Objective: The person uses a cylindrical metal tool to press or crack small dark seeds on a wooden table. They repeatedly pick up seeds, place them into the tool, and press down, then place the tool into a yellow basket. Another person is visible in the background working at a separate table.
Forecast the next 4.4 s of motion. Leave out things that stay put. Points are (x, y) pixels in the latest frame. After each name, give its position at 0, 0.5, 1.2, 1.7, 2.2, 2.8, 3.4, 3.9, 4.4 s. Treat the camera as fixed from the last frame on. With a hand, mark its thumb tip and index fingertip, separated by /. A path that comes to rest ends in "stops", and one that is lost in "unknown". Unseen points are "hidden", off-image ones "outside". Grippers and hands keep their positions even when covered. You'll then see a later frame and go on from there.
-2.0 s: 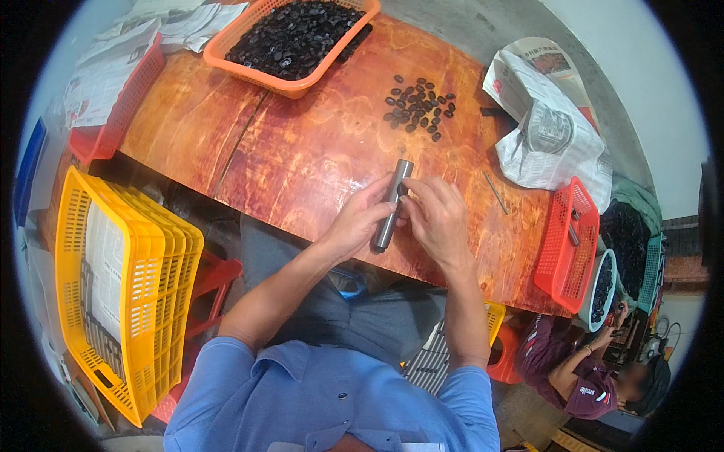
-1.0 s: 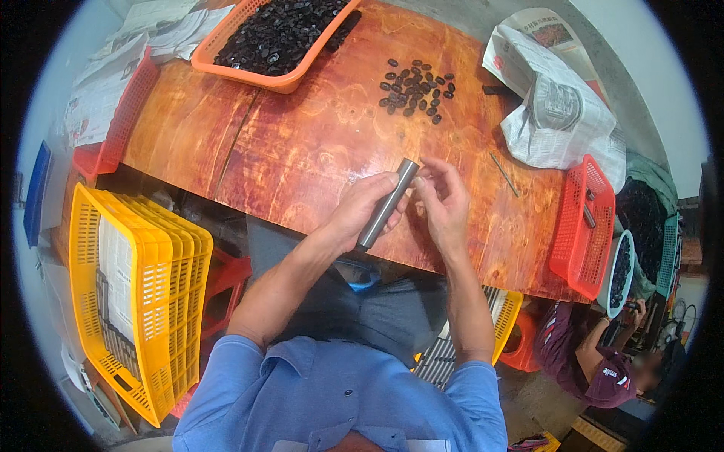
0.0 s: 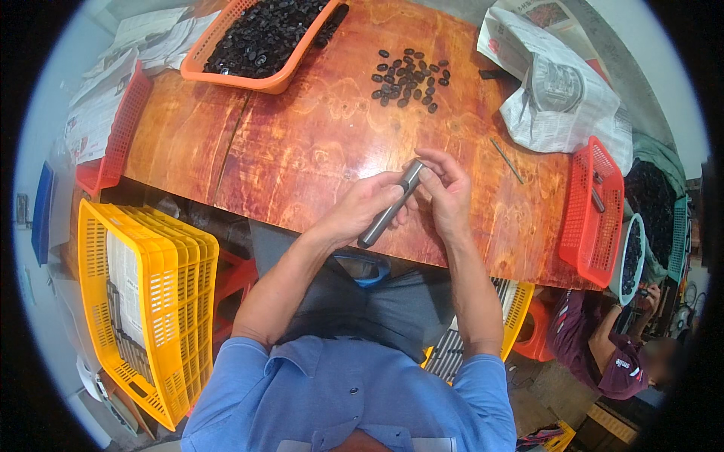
dark metal tube: (391, 203) (385, 188) (392, 177) (376, 182) (376, 187) (389, 194) (390, 196) (406, 199) hidden
left hand: (401, 183)/(415, 184) (395, 194)/(402, 173) (390, 192)/(399, 163) (385, 194)/(399, 170) (388, 202)/(400, 177) (388, 205)/(395, 185) (387, 207)/(392, 186) (394, 207)/(398, 187) (395, 207)/(398, 188)
right hand: (419, 170)/(417, 151) (421, 173)/(416, 153) (423, 176)/(416, 163) (421, 187)/(418, 172) (419, 197)/(421, 185) (393, 145)/(405, 144) (400, 149)/(409, 148) (409, 147)/(416, 148) (405, 148)/(416, 149)

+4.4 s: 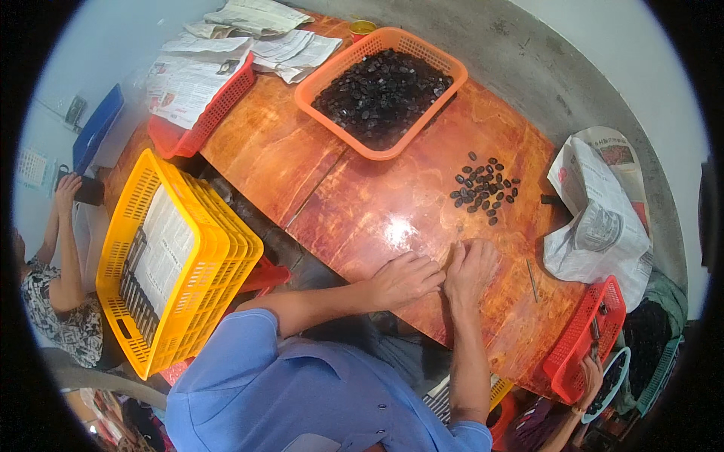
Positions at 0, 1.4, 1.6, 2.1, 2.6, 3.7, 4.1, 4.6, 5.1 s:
dark metal tube: hidden (438, 253) (423, 247) (421, 261) (426, 266) (424, 254) (429, 252) (423, 261) (422, 264)
left hand: (432, 289)/(440, 275) (438, 261)/(445, 245) (435, 238)/(438, 236) (434, 239)/(441, 255) (443, 245)/(447, 261) (436, 252)/(438, 235) (439, 258)/(441, 228) (433, 255)/(442, 249) (432, 258)/(442, 249)
right hand: (458, 244)/(466, 247) (484, 238)/(481, 241) (488, 238)/(479, 243) (482, 236)/(474, 243) (479, 235)/(471, 243) (468, 240)/(461, 243) (441, 253)/(443, 249) (464, 270)/(466, 266) (458, 270)/(469, 267)

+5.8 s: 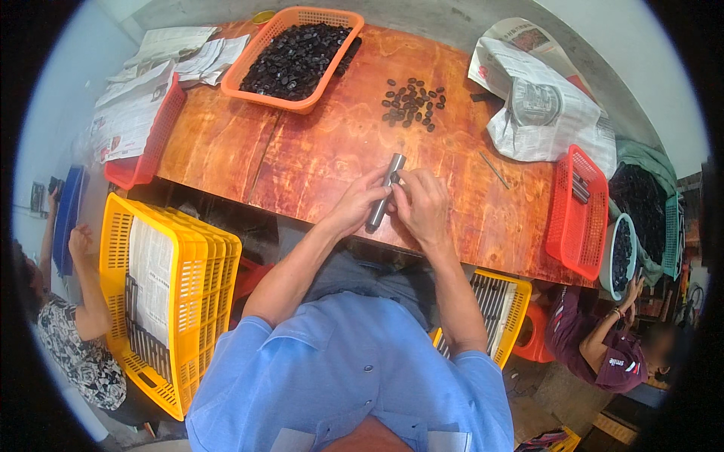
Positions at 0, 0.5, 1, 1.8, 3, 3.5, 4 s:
dark metal tube: (385, 193) (381, 197) (395, 192) (395, 190) (401, 197) (404, 205) (404, 195)
left hand: (389, 189)/(398, 168) (388, 176)/(395, 183) (403, 195)/(407, 193) (398, 200)/(406, 178) (401, 208)/(405, 191) (400, 217)/(405, 198) (402, 204)/(408, 186)
right hand: (398, 186)/(402, 173) (403, 185)/(408, 169) (415, 177)/(411, 172) (422, 192)/(418, 180) (414, 163)/(423, 161) (413, 171)/(423, 168) (415, 160)/(429, 153)

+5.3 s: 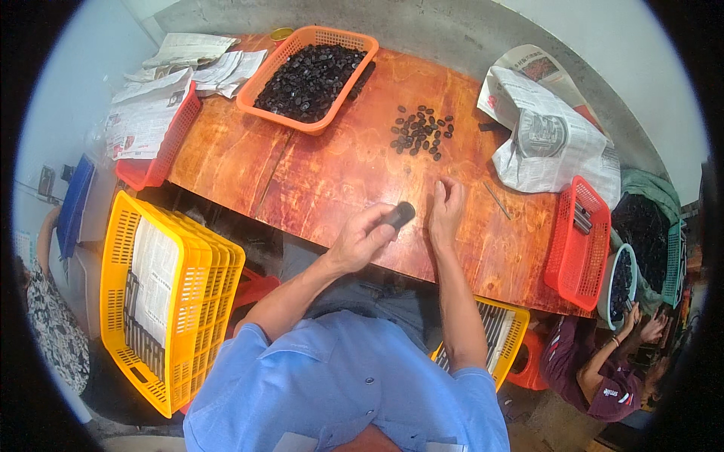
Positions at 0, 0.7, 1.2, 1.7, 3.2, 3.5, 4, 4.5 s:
dark metal tube: (390, 224) (382, 222) (381, 218) (337, 220) (129, 304) (129, 302) hidden hidden
left hand: (391, 228)/(400, 220) (378, 235)/(392, 212) (371, 195)/(382, 204) (321, 220)/(329, 207) (144, 306)/(136, 298) (142, 305)/(135, 301) (128, 292)/(116, 291) unknown
right hand: (440, 184)/(443, 181) (435, 185)/(440, 181) (438, 186)/(442, 182) (447, 180)/(453, 175) (450, 179)/(460, 175) (439, 183)/(447, 174) (432, 194)/(437, 185) (439, 210)/(446, 197)

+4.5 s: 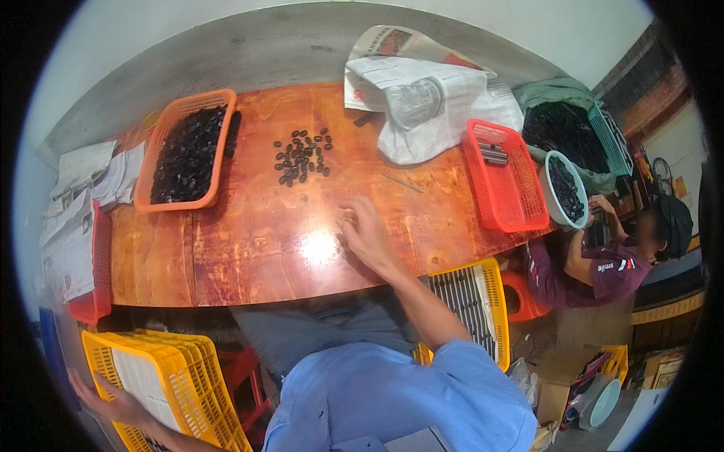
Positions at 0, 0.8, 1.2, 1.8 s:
right hand: (347, 219)/(348, 205) (374, 172)/(371, 158) (350, 182)/(348, 166) (343, 190)/(341, 172)

